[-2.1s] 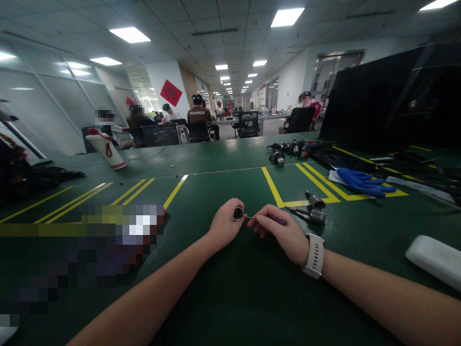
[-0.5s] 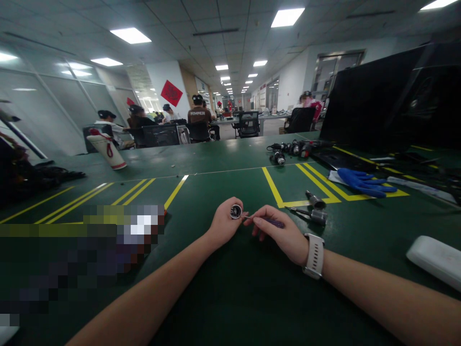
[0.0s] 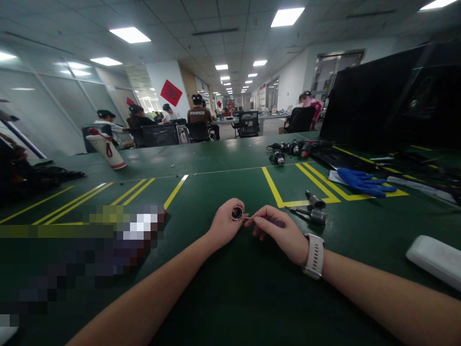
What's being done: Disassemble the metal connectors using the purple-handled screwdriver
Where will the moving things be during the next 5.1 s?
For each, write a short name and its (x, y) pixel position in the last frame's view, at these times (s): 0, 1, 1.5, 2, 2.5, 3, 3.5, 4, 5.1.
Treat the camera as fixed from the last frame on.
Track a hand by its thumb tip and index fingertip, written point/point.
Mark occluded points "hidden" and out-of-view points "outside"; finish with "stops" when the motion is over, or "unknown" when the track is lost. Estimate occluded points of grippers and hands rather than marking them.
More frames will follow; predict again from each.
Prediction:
purple-handled screwdriver: (267, 220) (263, 217) (265, 218) (268, 225) (255, 231) (272, 207) (327, 176) (324, 182) (273, 240)
round metal connector: (237, 213) (236, 212) (236, 212) (238, 212) (248, 223) (257, 207) (330, 178) (320, 184) (326, 189)
round metal connector: (317, 217) (317, 217) (317, 217) (317, 217) (317, 217) (317, 217) (317, 217) (320, 218) (228, 242)
left hand: (246, 215)/(243, 215) (248, 215)/(244, 214) (250, 215)/(244, 213) (250, 215)/(245, 212) (257, 234)/(256, 197) (260, 232)/(252, 191) (301, 232)/(301, 207) (319, 226)/(318, 212) (244, 245)/(236, 242)
right hand: (254, 218)/(253, 224) (261, 208)/(256, 218) (261, 212)/(258, 219) (260, 225)/(254, 231) (255, 240)/(244, 234) (268, 213)/(264, 208) (322, 181)/(321, 175) (324, 187)/(317, 180) (263, 231)/(263, 242)

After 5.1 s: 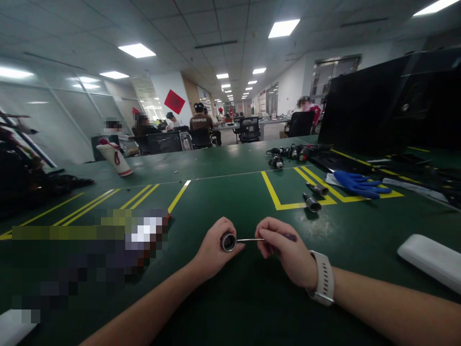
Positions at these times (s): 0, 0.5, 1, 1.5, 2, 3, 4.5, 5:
purple-handled screwdriver: (268, 238) (264, 260) (267, 247) (265, 243) (264, 243) (267, 249) (264, 246) (264, 243)
left hand: (243, 245)/(236, 242) (244, 251)/(240, 251) (246, 249)/(240, 250) stops
right hand: (259, 230)/(259, 240) (254, 253)/(256, 266) (257, 243)/(259, 256) (258, 236)/(258, 246) (257, 237)/(258, 247) (257, 242)/(258, 255) (258, 239)/(256, 250) (257, 235)/(258, 243)

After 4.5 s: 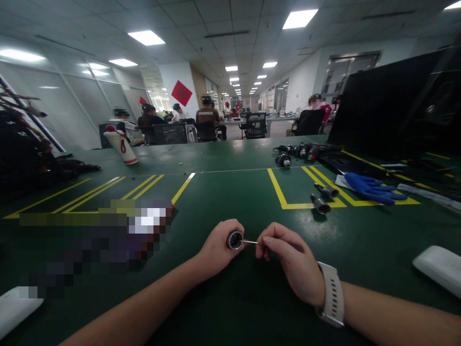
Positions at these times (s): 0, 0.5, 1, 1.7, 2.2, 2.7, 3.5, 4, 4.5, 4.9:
purple-handled screwdriver: (271, 245) (270, 242) (271, 241) (270, 243) (270, 246) (272, 253) (269, 267) (267, 255) (268, 250) (267, 247)
right hand: (264, 237)/(262, 249) (264, 234)/(265, 242) (268, 236)/(266, 246) (268, 235)/(267, 245) (266, 240)/(264, 252) (267, 248)/(266, 264) (267, 270)/(258, 279) (261, 251)/(256, 262) (261, 245)/(256, 258) (262, 242)/(257, 252)

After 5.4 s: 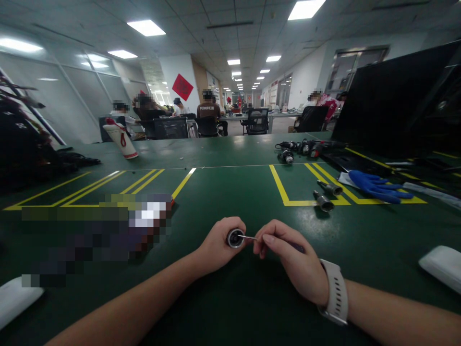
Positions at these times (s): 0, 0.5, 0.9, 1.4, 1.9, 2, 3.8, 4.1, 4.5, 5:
purple-handled screwdriver: (270, 242) (270, 241) (270, 242) (272, 242) (269, 245) (269, 245) hidden hidden (278, 290) (267, 267)

